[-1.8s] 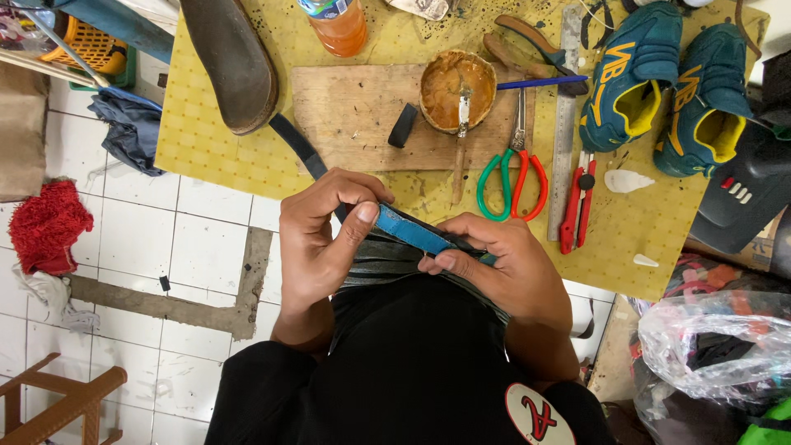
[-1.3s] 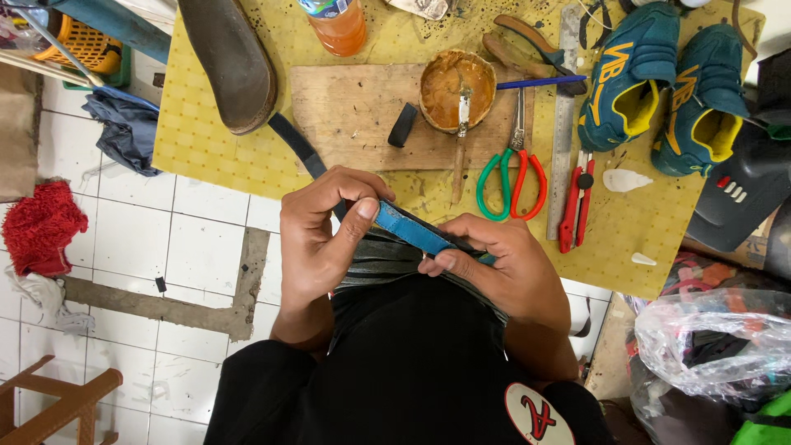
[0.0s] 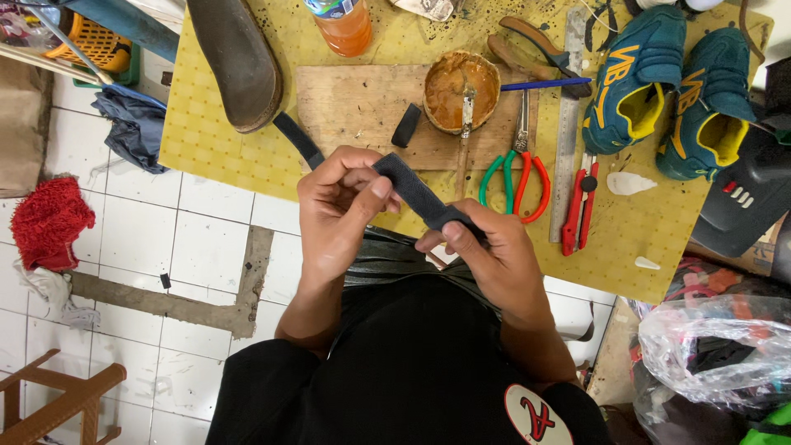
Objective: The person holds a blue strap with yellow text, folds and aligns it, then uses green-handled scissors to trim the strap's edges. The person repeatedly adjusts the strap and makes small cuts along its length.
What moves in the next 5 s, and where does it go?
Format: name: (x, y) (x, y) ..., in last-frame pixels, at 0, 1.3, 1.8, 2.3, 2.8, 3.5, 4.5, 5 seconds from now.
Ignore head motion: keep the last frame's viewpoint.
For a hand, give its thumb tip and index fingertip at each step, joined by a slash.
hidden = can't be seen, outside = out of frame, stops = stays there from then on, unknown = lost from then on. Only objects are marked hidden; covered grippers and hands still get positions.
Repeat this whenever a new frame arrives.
blue and black strap with yellow text: (433, 208) (437, 210) (435, 221) (438, 226) (435, 232) (436, 231) (445, 238) (441, 230)
left hand: (388, 183)/(388, 174) (435, 216)/(433, 183) (432, 230)/(435, 200) (431, 235)/(438, 204) (431, 238)/(437, 209) (434, 242)/(439, 209) (438, 248)/(435, 198) (434, 239)/(424, 205)
right hand: (444, 223)/(425, 225) (444, 212)/(465, 190) (455, 207)/(453, 209) (462, 212)/(457, 221) (482, 216)/(481, 218) (462, 222)/(457, 232) (464, 225)/(529, 126) (449, 228)/(513, 140)

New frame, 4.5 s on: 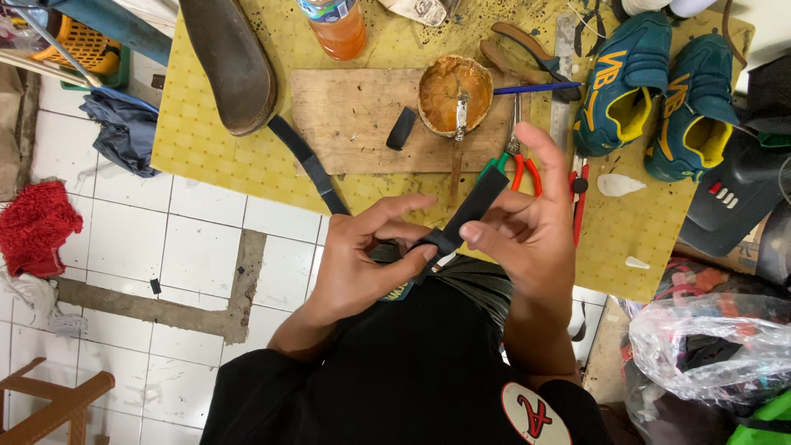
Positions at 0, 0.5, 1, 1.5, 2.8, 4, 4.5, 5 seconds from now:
blue and black strap with yellow text: (442, 240) (439, 232) (444, 247) (458, 288) (463, 277) (450, 256) (449, 249) (448, 249)
left hand: (436, 249)/(433, 200) (431, 241)/(422, 207) (440, 255)/(429, 221) (445, 294)/(436, 291) (448, 278)/(409, 296) (438, 259)/(394, 266) (441, 258)/(400, 251) (441, 257)/(399, 249)
right hand: (461, 227)/(524, 130) (446, 230)/(509, 143) (450, 252)/(545, 200) (483, 288)/(474, 275) (474, 322)/(606, 278) (458, 310)/(470, 297) (452, 304)/(468, 293) (451, 306)/(461, 294)

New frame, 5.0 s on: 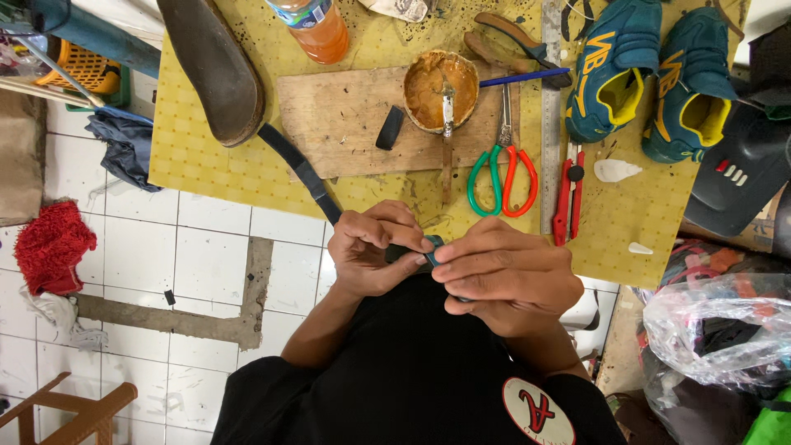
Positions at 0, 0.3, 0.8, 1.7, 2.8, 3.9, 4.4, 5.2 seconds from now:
blue and black strap with yellow text: (433, 248) (438, 255) (415, 238) (457, 240) (470, 251) (443, 226) (439, 255) (355, 215)
left hand: (430, 256)/(386, 251) (438, 255)/(391, 245) (413, 262)/(414, 270) (444, 250)/(433, 251) (464, 263)/(452, 263) (448, 240)/(429, 241) (389, 302)/(408, 235) (357, 226)/(320, 210)
right hand: (434, 306)/(445, 293) (446, 293)/(455, 291) (448, 265)/(493, 216) (470, 233)/(480, 232) (467, 216)/(470, 233) (451, 230)/(454, 241) (440, 235)/(429, 245) (377, 172)/(367, 148)

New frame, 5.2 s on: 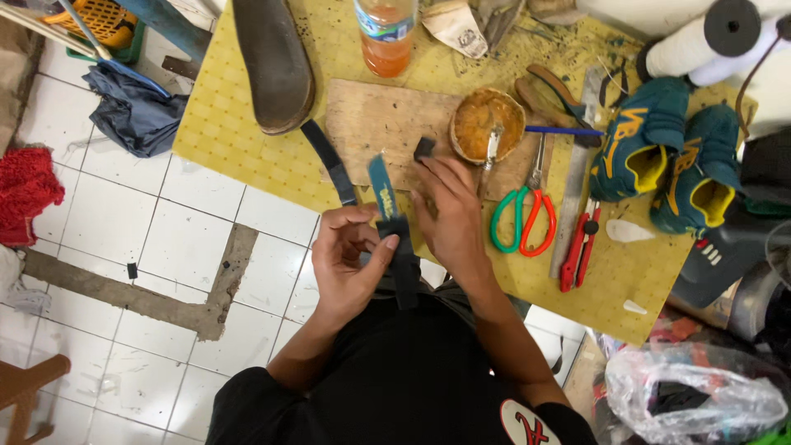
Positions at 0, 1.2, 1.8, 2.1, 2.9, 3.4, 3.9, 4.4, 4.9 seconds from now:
blue and black strap with yellow text: (393, 227) (454, 262) (458, 269) (439, 272) (459, 295) (471, 268) (491, 264) (473, 266) (482, 267)
short black velcro piece: (424, 150) (474, 247) (457, 235) (445, 216) (482, 248) (468, 254) (448, 226) (477, 244) (487, 250)
left hand: (392, 238)/(360, 216) (445, 241)/(463, 255) (451, 249)/(465, 263) (440, 236)/(450, 252) (459, 259)/(461, 277) (465, 259)/(462, 236) (434, 210)/(435, 220) (467, 245)/(466, 246) (470, 251)/(474, 250)
right hand: (416, 189)/(414, 165) (472, 257)/(506, 245) (524, 271)/(584, 236) (504, 274)/(465, 219) (509, 262)/(487, 269) (469, 266)/(472, 262) (538, 265)/(516, 272) (473, 262)/(459, 275) (486, 259)/(478, 290)

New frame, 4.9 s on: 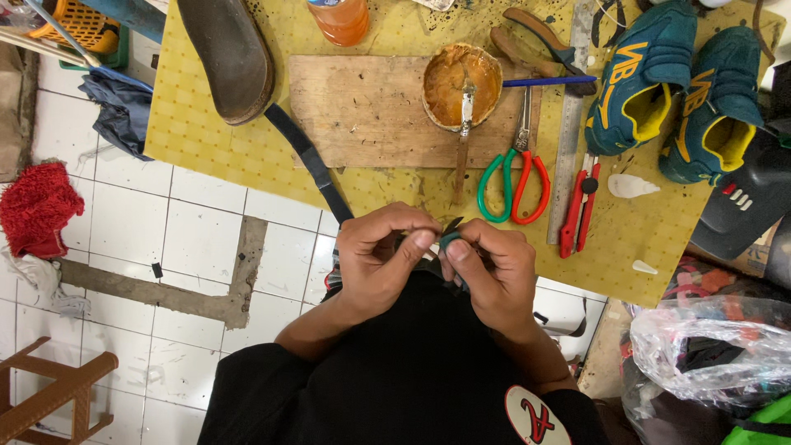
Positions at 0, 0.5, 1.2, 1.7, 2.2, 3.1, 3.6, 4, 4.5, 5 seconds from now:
blue and black strap with yellow text: (447, 245) (443, 247) (451, 243) (446, 243) (447, 242) (443, 243) (436, 241) (440, 248) (430, 246) (430, 240)
left hand: (432, 229)/(437, 227) (441, 237)/(439, 233) (433, 235)/(433, 245) (430, 233)/(430, 246) (432, 235)/(435, 246) (441, 254)/(432, 237) (420, 217)/(427, 222) (420, 203)/(424, 218) (411, 198)/(405, 216) (408, 195)/(404, 207)
right hand: (451, 236)/(448, 268) (446, 240)/(448, 269) (458, 240)/(451, 266) (454, 238)/(448, 267) (452, 235)/(450, 268) (440, 243)/(438, 272) (443, 247)/(436, 265) (435, 271)/(437, 233) (430, 274)/(429, 218) (436, 263)/(453, 237)

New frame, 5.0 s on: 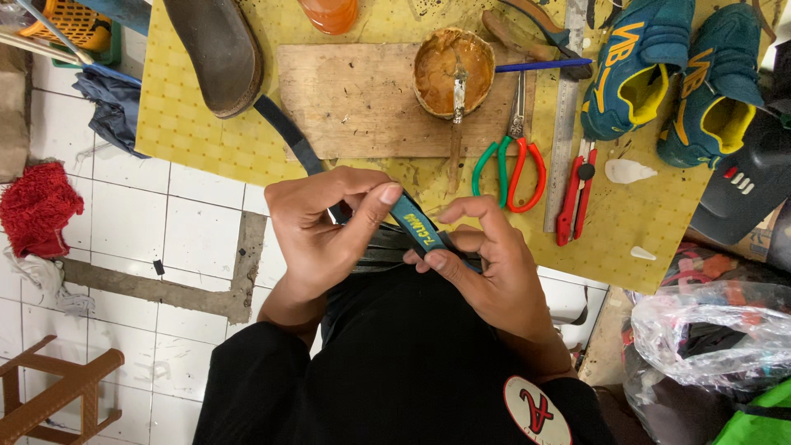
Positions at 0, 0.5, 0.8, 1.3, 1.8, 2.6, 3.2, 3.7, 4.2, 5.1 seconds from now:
blue and black strap with yellow text: (420, 230) (386, 247) (411, 268) (415, 233) (468, 204) (445, 218) (448, 236) (446, 229) (443, 251) (443, 255)
short black velcro piece: hidden (393, 230) (410, 245) (426, 210) hidden hidden hidden hidden hidden hidden
left hand: (396, 185)/(393, 197) (384, 223)/(403, 213) (397, 238)/(425, 230) (415, 200)/(435, 195) (467, 252)/(432, 135) (419, 211)/(424, 177) (432, 234)/(440, 191) (428, 222)/(423, 181) (428, 248)/(429, 194) (427, 247)/(420, 193)
right hand: (428, 254)/(445, 226) (426, 272)/(425, 259) (442, 244)/(448, 221) (426, 233)/(459, 196) (498, 192)/(484, 199) (502, 247)/(482, 247) (470, 253)/(480, 224) (472, 258)/(480, 250) (466, 245)/(496, 224) (471, 257)/(490, 231)

